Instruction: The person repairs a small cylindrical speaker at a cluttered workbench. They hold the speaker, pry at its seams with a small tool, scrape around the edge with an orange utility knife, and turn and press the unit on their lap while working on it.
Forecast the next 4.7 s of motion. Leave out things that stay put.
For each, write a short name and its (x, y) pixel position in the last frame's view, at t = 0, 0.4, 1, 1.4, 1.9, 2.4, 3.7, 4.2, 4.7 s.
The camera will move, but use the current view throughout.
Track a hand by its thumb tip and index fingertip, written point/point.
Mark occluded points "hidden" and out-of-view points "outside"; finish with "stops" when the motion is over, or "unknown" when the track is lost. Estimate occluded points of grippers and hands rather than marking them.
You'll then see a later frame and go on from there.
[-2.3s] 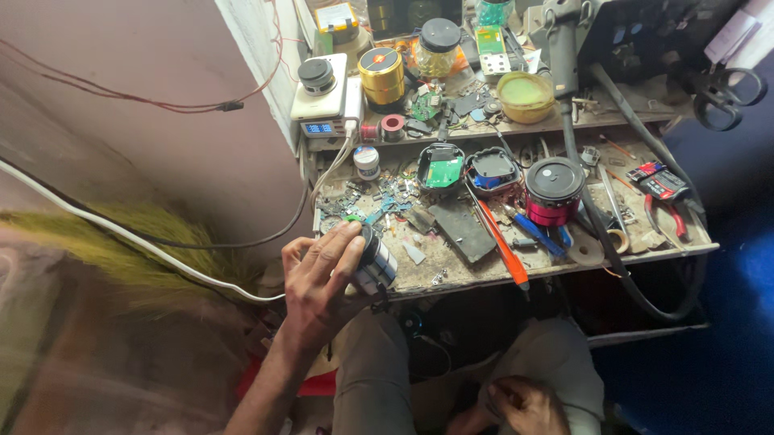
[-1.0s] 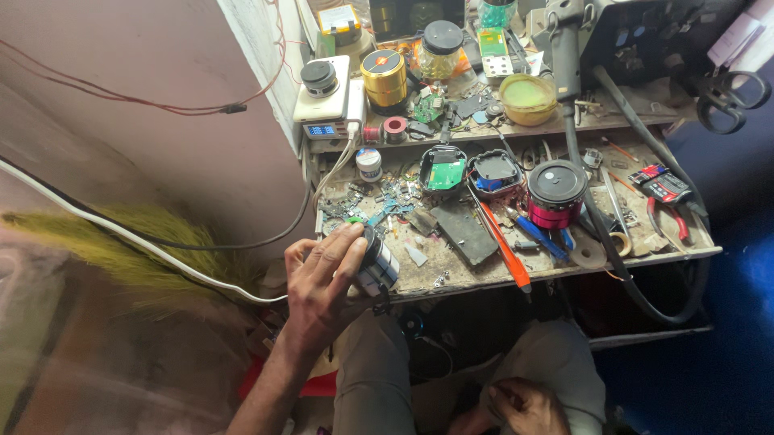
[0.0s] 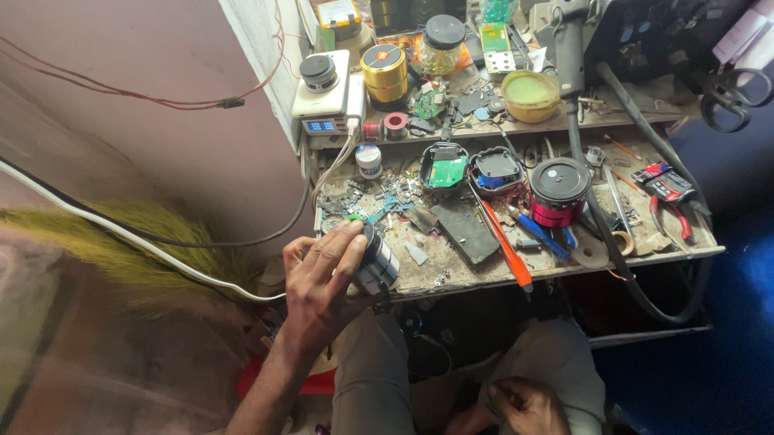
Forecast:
silver cylindrical speaker: (374, 262) (373, 262) (374, 262) (373, 262) (372, 261) (371, 259) (379, 246) stops
left hand: (383, 283)/(362, 238) (385, 284)/(363, 238) (382, 283)/(362, 238) (383, 285)/(361, 238) (380, 279)/(360, 237) (379, 282)/(356, 233) (392, 272)/(365, 222) stops
right hand: (486, 384)/(487, 376) (485, 382)/(484, 375) (487, 383)/(488, 376) (485, 383)/(488, 376) (487, 383)/(488, 377) (487, 384)/(489, 377) (459, 267)/(465, 260) unknown

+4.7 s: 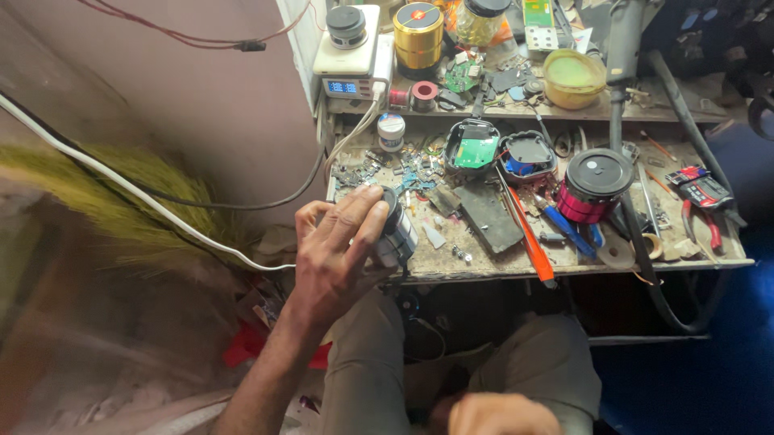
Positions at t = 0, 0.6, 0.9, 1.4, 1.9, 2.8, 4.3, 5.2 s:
silver cylindrical speaker: (392, 232) (388, 236) (367, 246) (365, 325) (367, 317) (346, 326) (373, 351) (389, 357)
left hand: (398, 261)/(385, 205) (393, 265)/(378, 209) (382, 277)/(348, 211) (372, 383)/(338, 265) (375, 372)/(343, 263) (338, 386)/(339, 274) (386, 404)/(366, 296) (406, 408)/(381, 305)
right hand: outside (516, 373)/(520, 362) (511, 368)/(515, 359) (429, 327)/(429, 299) (523, 251)/(529, 236) (362, 392)/(382, 273) (404, 417)/(399, 311) (432, 421)/(402, 316)

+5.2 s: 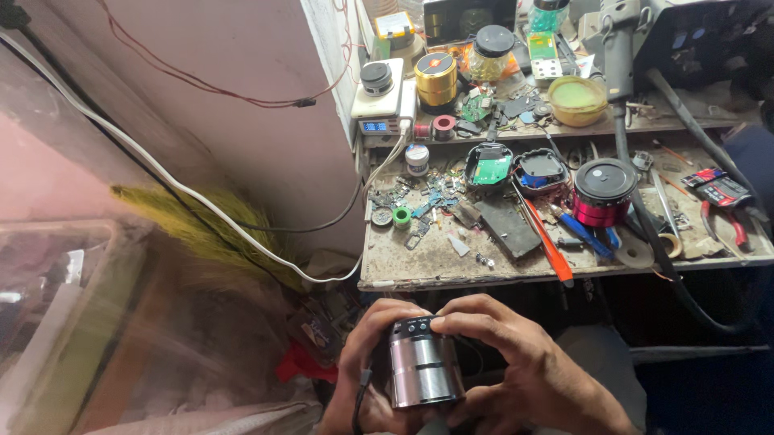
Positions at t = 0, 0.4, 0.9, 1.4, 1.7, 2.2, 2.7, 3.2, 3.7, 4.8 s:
silver cylindrical speaker: (424, 361) (430, 363) (440, 365) (442, 366) (443, 360) (442, 349) (411, 269) (414, 277) (440, 325) (411, 275)
left hand: (442, 406)/(415, 313) (434, 401)/(427, 317) (442, 412)/(436, 319) (441, 410)/(441, 320) (445, 411)/(439, 314) (454, 397)/(432, 303) (428, 299)/(405, 237) (427, 310)/(405, 242) (437, 345)/(432, 285) (421, 302)/(399, 242)
right hand: (469, 425)/(435, 323) (482, 362)/(438, 332) (481, 428)/(433, 335) (474, 416)/(442, 334) (465, 399)/(465, 303) (467, 388)/(472, 297) (513, 362)/(524, 302) (482, 345)/(495, 287) (464, 345)/(445, 280) (537, 271)/(554, 239)

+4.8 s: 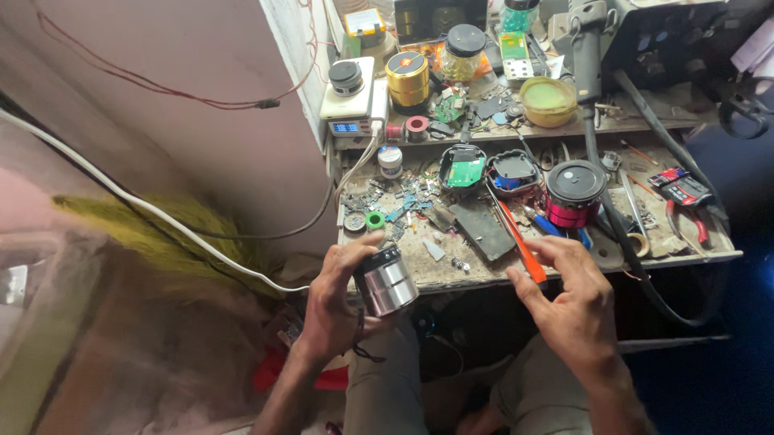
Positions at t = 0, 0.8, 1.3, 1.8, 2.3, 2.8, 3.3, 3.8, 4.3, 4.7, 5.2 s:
orange utility knife: (524, 248) (524, 248) (524, 248) (524, 248) (527, 248) (542, 243) (435, 257) (432, 254) (413, 269) (456, 250) (438, 243)
right hand: (511, 272)/(527, 240) (450, 360)/(451, 345) (499, 250)/(507, 240) (558, 238)/(563, 234) (535, 271)/(546, 250) (565, 269)/(574, 244) (468, 281)/(461, 255) (466, 277)/(459, 258) (443, 301)/(449, 273) (477, 282)/(465, 270) (485, 279)/(462, 240)

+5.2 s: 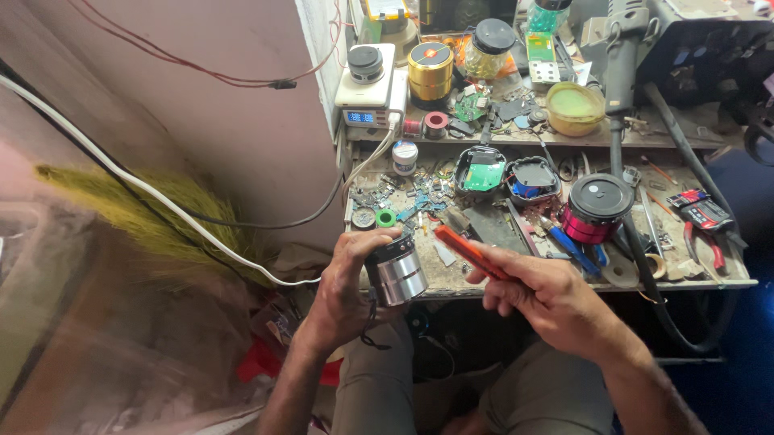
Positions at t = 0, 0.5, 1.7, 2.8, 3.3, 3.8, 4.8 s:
orange utility knife: (474, 256) (454, 246) (451, 235) (485, 224) (446, 276) (442, 277) (442, 286)
right hand: (492, 287)/(471, 245) (487, 262)/(466, 239) (483, 242)/(455, 226) (496, 256)/(484, 243) (411, 306)/(399, 234) (413, 305)/(409, 240) (424, 302)/(418, 246)

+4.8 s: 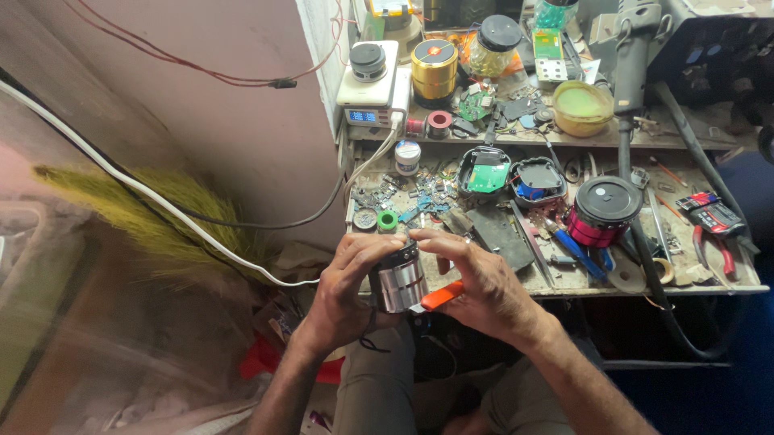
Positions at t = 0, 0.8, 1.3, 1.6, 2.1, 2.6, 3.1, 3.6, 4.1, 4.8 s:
silver cylindrical speaker: (399, 278) (397, 277) (362, 269) (359, 289) (388, 301) (408, 313) (411, 314) (403, 311) (340, 307) (383, 336)
orange utility knife: (445, 294) (444, 294) (480, 299) (539, 262) (509, 278) (445, 268) (447, 268) (472, 270) (556, 285) (447, 324)
left hand: (404, 309)/(398, 243) (402, 308)/(395, 242) (376, 313)/(344, 229) (367, 337)/(337, 247) (395, 340)/(377, 265) (419, 348)/(410, 286) (421, 345)/(413, 286) (408, 345)/(389, 276) (333, 360)/(319, 263) (377, 393)/(366, 283)
right hand: (427, 303)/(422, 247) (427, 303)/(416, 250) (429, 315)/(458, 243) (504, 273)/(521, 236) (463, 296)/(471, 259) (422, 306)/(405, 268) (426, 304)/(409, 268) (454, 302)/(438, 263) (520, 278)/(504, 290) (393, 384)/(401, 291)

